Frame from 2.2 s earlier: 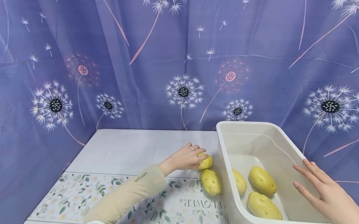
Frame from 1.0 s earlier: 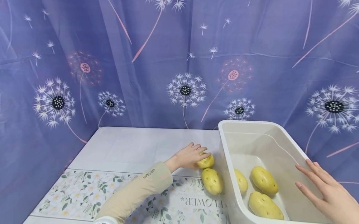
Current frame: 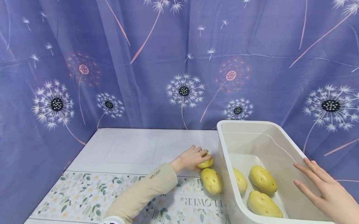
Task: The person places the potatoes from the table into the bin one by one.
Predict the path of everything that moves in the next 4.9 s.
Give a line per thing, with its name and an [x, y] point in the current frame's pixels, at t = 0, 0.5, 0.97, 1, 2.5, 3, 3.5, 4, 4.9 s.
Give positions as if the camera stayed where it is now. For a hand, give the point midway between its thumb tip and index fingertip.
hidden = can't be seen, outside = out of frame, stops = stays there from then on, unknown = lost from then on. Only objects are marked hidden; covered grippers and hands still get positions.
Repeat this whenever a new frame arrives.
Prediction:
yellow potato: [205, 161] [204, 161] [205, 161] [205, 161] [204, 158] [204, 156] [203, 156] [201, 152] [204, 143]
left hand: [209, 165] [209, 165] [209, 165] [209, 165] [207, 160] [207, 159] [206, 159] [203, 155] [206, 145]

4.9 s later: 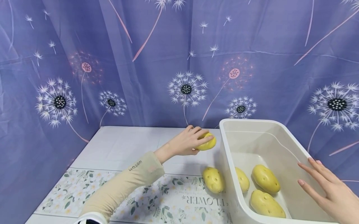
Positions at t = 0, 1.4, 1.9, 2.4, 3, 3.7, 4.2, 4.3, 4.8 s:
yellow potato: [206, 141] [221, 138] [225, 136] [230, 133] [232, 131] [241, 131] [242, 130] stops
left hand: [208, 144] [221, 140] [226, 138] [230, 135] [233, 133] [242, 133] [244, 132] [245, 132] [248, 133]

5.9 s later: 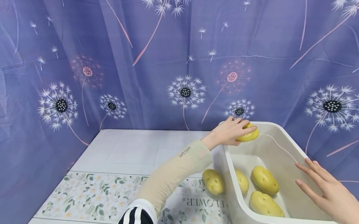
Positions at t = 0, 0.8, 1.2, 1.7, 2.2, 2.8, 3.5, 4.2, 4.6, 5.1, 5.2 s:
yellow potato: [247, 133] [247, 132] [245, 133] [234, 162] stops
left hand: [251, 135] [250, 135] [248, 135] [248, 131] [249, 133] [248, 139] [239, 143] [229, 149] [225, 154] [223, 159] [221, 160]

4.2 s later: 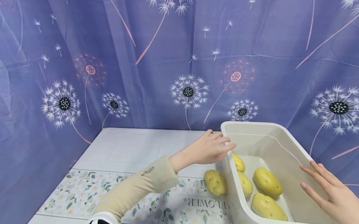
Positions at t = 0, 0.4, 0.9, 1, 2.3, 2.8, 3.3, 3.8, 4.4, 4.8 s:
left hand: [232, 149] [228, 154] [225, 160] [224, 161] [217, 175] [217, 178] [218, 181] [219, 185] stops

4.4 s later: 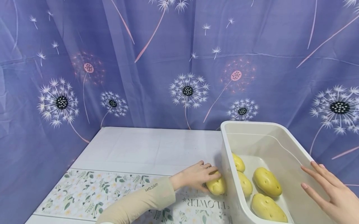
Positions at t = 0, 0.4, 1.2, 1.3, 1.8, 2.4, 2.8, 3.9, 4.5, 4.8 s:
yellow potato: [215, 182] [215, 183] [215, 181] [215, 181] [213, 181] [212, 178] [213, 172] [215, 163] [216, 153] [216, 149]
left hand: [218, 185] [217, 184] [216, 182] [216, 182] [214, 181] [212, 177] [212, 172] [215, 162] [216, 151] [216, 149]

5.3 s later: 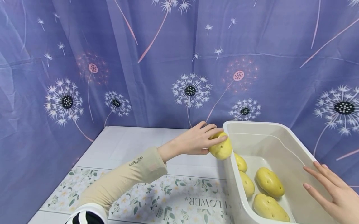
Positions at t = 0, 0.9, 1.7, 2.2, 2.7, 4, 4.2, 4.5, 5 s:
yellow potato: [220, 145] [228, 138] [239, 134] [246, 131] [247, 129] [249, 133] [249, 133] [249, 133] [254, 164]
left hand: [219, 145] [227, 138] [239, 135] [247, 132] [247, 130] [249, 133] [250, 133] [250, 133] [249, 129]

